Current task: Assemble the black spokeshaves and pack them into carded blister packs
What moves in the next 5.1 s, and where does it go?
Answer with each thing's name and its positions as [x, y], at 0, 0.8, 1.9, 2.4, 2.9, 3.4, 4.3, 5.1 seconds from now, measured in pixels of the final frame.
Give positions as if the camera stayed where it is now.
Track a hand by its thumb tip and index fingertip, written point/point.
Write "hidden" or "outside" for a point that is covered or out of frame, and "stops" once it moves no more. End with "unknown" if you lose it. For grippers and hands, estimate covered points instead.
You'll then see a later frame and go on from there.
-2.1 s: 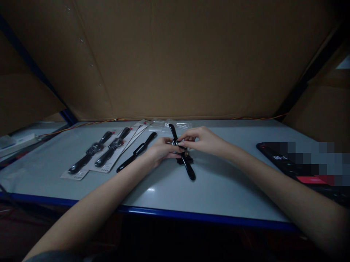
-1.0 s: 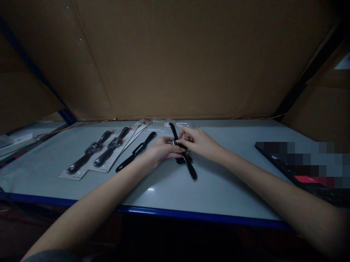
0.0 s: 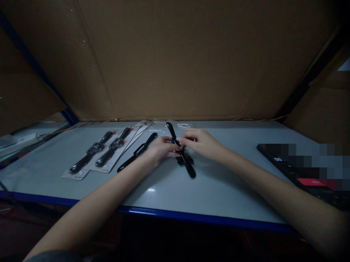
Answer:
black spokeshave: [180, 149] [181, 149] [181, 148] [180, 148] [181, 148] [182, 148] [173, 147] [174, 153]
left hand: [182, 149]/[179, 142] [182, 148]/[179, 142] [182, 148]/[178, 141] [181, 147]/[177, 140] [181, 148]/[179, 140] [182, 148]/[180, 141] [181, 145]/[180, 143] [182, 152]/[184, 149]
right hand: [180, 140]/[185, 147] [180, 136]/[184, 146] [180, 136]/[185, 145] [180, 136]/[184, 145] [180, 136]/[183, 145] [181, 138]/[187, 144] [194, 130]/[194, 124] [198, 132]/[190, 123]

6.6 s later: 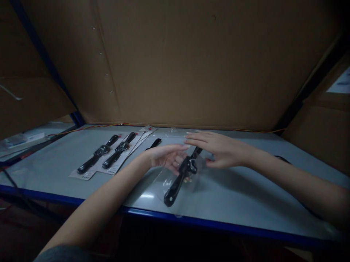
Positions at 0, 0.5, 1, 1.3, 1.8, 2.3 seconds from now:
black spokeshave: [185, 170] [186, 162] [171, 117] [186, 149] [181, 140] [154, 132]
clear plastic blister shell: [183, 175] [187, 168] [170, 104] [187, 153] [181, 142] [156, 135]
left hand: [189, 146]/[193, 164] [190, 162]/[190, 154] [178, 135]/[170, 123] [178, 147]/[189, 136] [178, 130]/[183, 136] [157, 125]/[159, 122]
right hand: [206, 160]/[186, 144] [201, 148]/[180, 140] [204, 123]/[193, 136] [188, 146]/[178, 149] [181, 142]/[176, 134] [189, 132]/[189, 133]

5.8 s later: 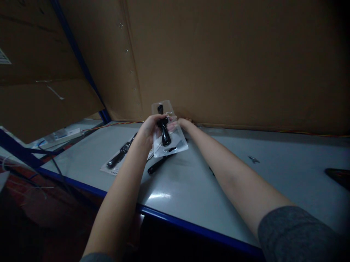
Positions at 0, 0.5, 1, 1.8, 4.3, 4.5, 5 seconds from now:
black spokeshave: [163, 125] [164, 126] [166, 130] [188, 147] [169, 131] [172, 125] [198, 122]
clear plastic blister shell: [167, 131] [168, 132] [169, 135] [186, 155] [172, 127] [176, 123] [207, 121]
yellow and white backing card: hidden hidden [185, 112] [256, 137] hidden [255, 193] [234, 172]
left hand: [167, 118]/[172, 115] [167, 118]/[171, 115] [170, 124]/[173, 121] [201, 134]/[203, 143] [170, 125]/[171, 121] [179, 125]/[181, 123] [206, 141]/[208, 137]

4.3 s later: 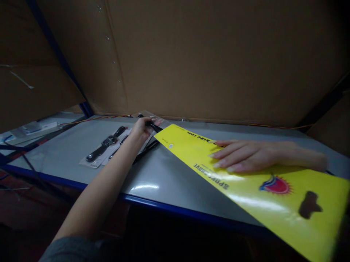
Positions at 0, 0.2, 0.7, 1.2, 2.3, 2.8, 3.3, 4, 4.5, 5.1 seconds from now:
black spokeshave: [151, 125] [154, 119] [178, 115] hidden hidden hidden hidden [129, 141] stops
black spokeshave: [147, 149] [147, 149] [147, 149] [147, 149] [147, 149] [147, 149] [147, 149] [152, 145] [189, 134] [184, 143]
clear plastic blister shell: [153, 121] [155, 116] [178, 113] hidden hidden hidden hidden [126, 143] stops
yellow and white backing card: [241, 178] [200, 167] [196, 155] [193, 141] [139, 119] [132, 138] [130, 140] [127, 143] stops
black blade cap: [197, 160] [197, 160] [197, 160] [197, 160] [197, 160] [197, 160] [197, 160] [196, 159] [198, 159] [209, 150]
left hand: [153, 120]/[154, 116] [161, 119]/[164, 118] [184, 134]/[187, 131] [187, 130]/[189, 131] [143, 118]/[139, 106] [142, 133]/[141, 125] unknown
right hand: [246, 172]/[223, 174] [208, 180]/[195, 175] [195, 171]/[183, 153] [187, 175]/[182, 150] [221, 124]/[218, 122] [214, 132]/[211, 135] [212, 135]/[211, 138] [193, 165]/[193, 154] [196, 166]/[198, 154] [205, 154]/[205, 146]

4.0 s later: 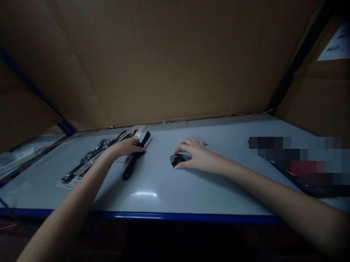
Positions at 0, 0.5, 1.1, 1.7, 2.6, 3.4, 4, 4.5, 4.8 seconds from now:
black spokeshave: [137, 154] [167, 138] [165, 147] [167, 147] [169, 151] [173, 152] [180, 158] stops
black blade cap: [178, 161] [181, 161] [187, 151] [191, 151] [200, 155] [200, 143] [193, 143] [194, 145] [190, 144]
flat steel blade: [174, 157] [174, 157] [174, 157] [186, 163] [201, 171] [199, 158] [186, 154] [181, 151] [179, 151]
left hand: [147, 150]/[142, 149] [171, 132]/[169, 135] [169, 141]/[168, 141] [170, 143]/[166, 140] [172, 147]/[173, 143] [174, 146]/[177, 145] [183, 152]/[188, 151] [183, 158]/[185, 149] [186, 157]/[185, 149]
right hand: [177, 167]/[177, 157] [180, 168]/[181, 156] [185, 155]/[185, 147] [186, 171]/[185, 157] [196, 177]/[200, 163] [188, 156]/[194, 155] [178, 150]/[186, 149] [187, 138]/[184, 140] [185, 141]/[183, 135]

